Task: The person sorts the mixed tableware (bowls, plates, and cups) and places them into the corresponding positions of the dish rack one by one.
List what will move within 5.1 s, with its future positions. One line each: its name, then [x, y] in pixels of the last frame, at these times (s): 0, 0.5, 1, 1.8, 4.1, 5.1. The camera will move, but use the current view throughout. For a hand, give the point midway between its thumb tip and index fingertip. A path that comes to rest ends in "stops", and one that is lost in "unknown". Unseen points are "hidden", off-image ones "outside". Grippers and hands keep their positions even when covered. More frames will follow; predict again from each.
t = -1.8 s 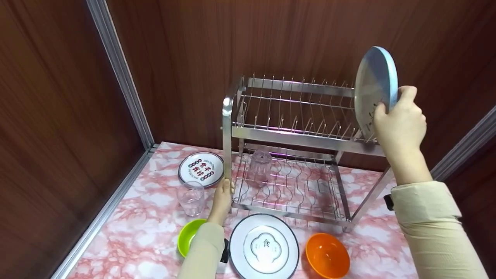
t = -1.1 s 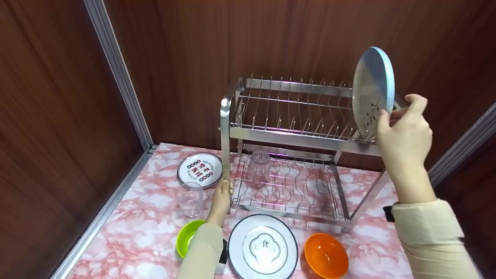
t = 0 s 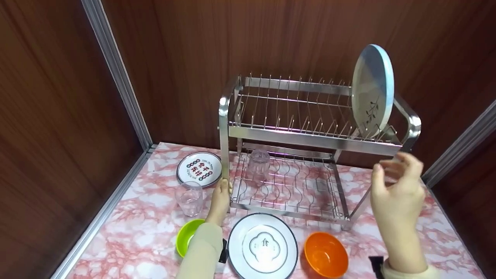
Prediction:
white plate with black characters: [263, 246] [263, 246] [263, 246] [263, 246] [268, 257] [301, 224]
right hand: [391, 157] [347, 194] [300, 234] [297, 265] [307, 262] [346, 232]

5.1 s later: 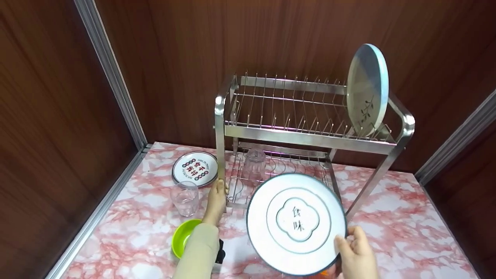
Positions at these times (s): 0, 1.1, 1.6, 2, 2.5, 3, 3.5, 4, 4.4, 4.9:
white plate with black characters: [297, 222] [352, 123] [386, 75] [384, 68] [369, 73] [361, 86] [361, 90] [359, 89] [355, 86] hidden
right hand: [341, 230] [404, 145] [433, 106] [425, 96] [411, 97] [395, 101] [391, 100] [383, 98] [376, 95] unknown

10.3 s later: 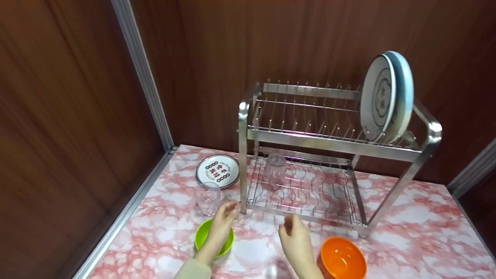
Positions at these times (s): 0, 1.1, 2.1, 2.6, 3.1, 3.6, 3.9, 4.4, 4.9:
small white plate with red characters: [218, 172] [218, 172] [218, 172] [218, 172] [218, 172] [218, 172] [218, 171] [212, 171] [206, 171]
left hand: [239, 202] [190, 189] [198, 182] [201, 178] [204, 177] [207, 179] [209, 180] unknown
right hand: [287, 219] [244, 159] stops

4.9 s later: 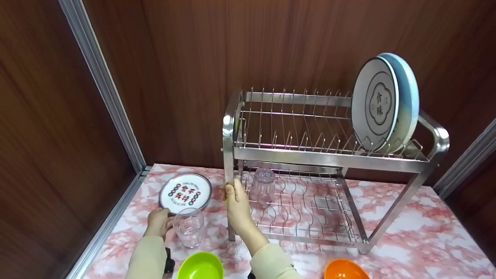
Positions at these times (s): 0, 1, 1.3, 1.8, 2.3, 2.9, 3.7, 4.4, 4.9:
small white plate with red characters: [185, 194] [157, 189] [155, 196] [177, 215] [190, 233] [209, 245] [248, 254] [286, 244] [312, 230]
left hand: [169, 208] [141, 206] [137, 213] [152, 226] [164, 243] [182, 253] [220, 251] [227, 202] [237, 195]
right hand: [229, 184] [229, 185] [229, 184] [229, 183] [234, 198] [243, 221] [279, 243] [317, 243] [346, 234]

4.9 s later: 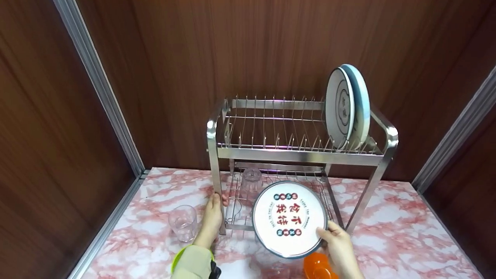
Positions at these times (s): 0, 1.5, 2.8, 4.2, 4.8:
small white plate with red characters: [290, 220] [332, 171] [361, 125] [335, 112] [322, 110]
right hand: [319, 222] [365, 178] [397, 142] [368, 123] [350, 121]

